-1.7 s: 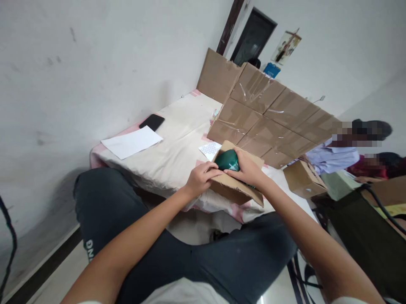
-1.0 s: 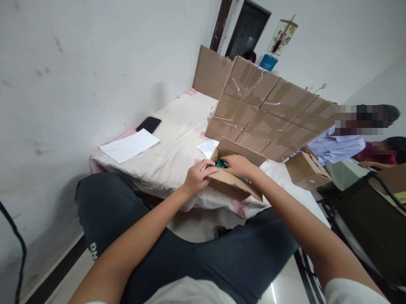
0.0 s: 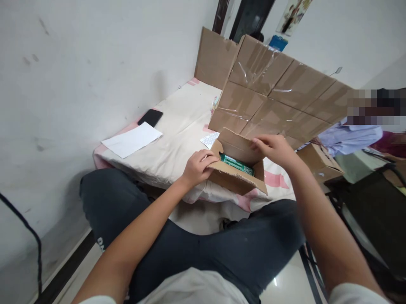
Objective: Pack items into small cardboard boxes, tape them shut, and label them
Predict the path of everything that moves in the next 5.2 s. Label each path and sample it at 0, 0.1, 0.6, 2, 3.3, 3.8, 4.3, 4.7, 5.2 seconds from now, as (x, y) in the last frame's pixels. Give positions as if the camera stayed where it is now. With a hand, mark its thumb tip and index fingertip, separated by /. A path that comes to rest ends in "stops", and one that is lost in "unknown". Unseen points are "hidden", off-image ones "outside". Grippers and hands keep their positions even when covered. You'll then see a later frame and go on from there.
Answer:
small oblong cardboard box: (237, 165) (236, 164) (229, 166) (222, 158) (222, 159) (228, 159) (223, 159) stops
white tape dispenser: hidden hidden hidden hidden (295, 181) (295, 181) (295, 181) (289, 181) (285, 179)
left hand: (213, 164)/(218, 160) (212, 165)/(218, 160) (230, 163)/(234, 162) (243, 146)/(236, 140) (230, 168)/(234, 154) (237, 173)/(250, 168) (265, 187)/(274, 175) (264, 181)/(264, 163) (260, 181)/(259, 161)
right hand: (253, 141)/(250, 146) (262, 143)/(257, 148) (259, 162)/(251, 168) (257, 163)/(253, 162) (275, 158)/(268, 159) (270, 160)/(265, 167) (270, 158)/(262, 166) (273, 158)/(263, 167) (266, 161)/(264, 164)

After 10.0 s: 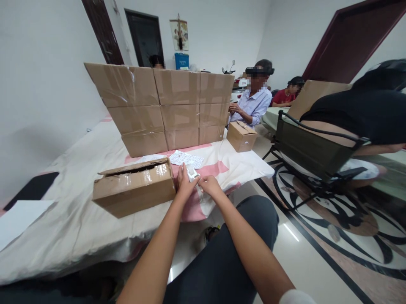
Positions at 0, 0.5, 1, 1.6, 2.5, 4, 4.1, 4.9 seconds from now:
right hand: (199, 182)/(199, 187) (196, 181)/(200, 188) (195, 180)/(200, 188) (195, 180)/(200, 189) (196, 187)/(199, 192) (184, 160)/(183, 149) (183, 162)/(183, 150) (196, 150)/(198, 141)

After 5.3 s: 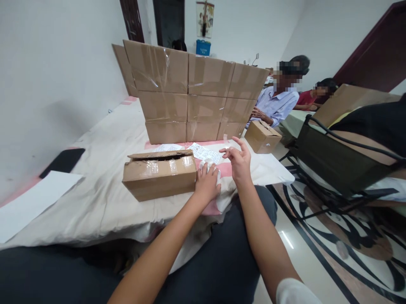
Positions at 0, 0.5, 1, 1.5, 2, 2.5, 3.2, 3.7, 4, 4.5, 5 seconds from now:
small oblong cardboard box: (160, 175) (160, 175) (160, 175) (160, 175) (160, 175) (160, 175) (160, 175) (160, 175) (164, 176) (155, 175) (150, 169)
strip of clear tape: (225, 141) (231, 147) hidden hidden hidden hidden (195, 196) (184, 181) (179, 160) (164, 149) (149, 161)
left hand: (219, 183)/(218, 169) (219, 182)/(217, 168) (221, 178)/(216, 165) (219, 180)/(214, 163) (219, 180)/(214, 163) (222, 178)/(215, 161) (186, 200)/(189, 200) (139, 184)/(124, 166) (146, 186)/(126, 163) (157, 190)/(129, 170) (162, 192)/(145, 178)
right hand: (230, 148)/(233, 138) (234, 151)/(237, 142) (224, 155)/(228, 147) (228, 153)/(230, 148) (230, 149)/(226, 149) (240, 150)/(234, 142) (197, 202)/(197, 197) (192, 186)/(201, 189) (179, 161)/(191, 164) (163, 148)/(175, 149) (145, 151)/(164, 151)

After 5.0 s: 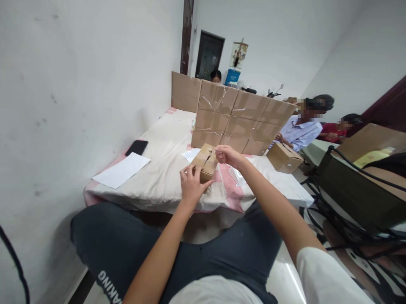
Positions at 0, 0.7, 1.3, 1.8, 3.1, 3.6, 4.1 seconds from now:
strip of clear tape: (213, 156) (203, 164) (202, 164) (201, 166) (194, 160) (194, 160) hidden
left hand: (211, 180)/(201, 168) (212, 179)/(196, 162) (209, 179)/(199, 167) (209, 179)/(199, 166) (198, 177)/(193, 165) (197, 175)/(192, 165) (194, 173)/(193, 158)
right hand: (215, 149)/(221, 152) (205, 168)/(211, 167) (204, 170)/(210, 169) (202, 171)/(214, 169) (226, 160)/(226, 164) (232, 160)/(232, 155) (232, 160)/(229, 159)

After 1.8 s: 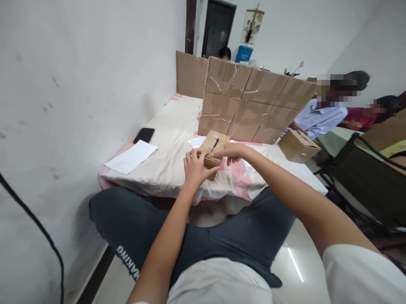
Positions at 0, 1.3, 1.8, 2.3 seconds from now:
strip of clear tape: (209, 155) (202, 148) (202, 148) hidden
left hand: (218, 167)/(207, 154) (205, 165)/(200, 153) (205, 164)/(199, 153) (202, 161)/(201, 145)
right hand: (210, 159)/(222, 158) (235, 149)/(235, 153) (241, 148)/(241, 143) (241, 148)/(238, 148)

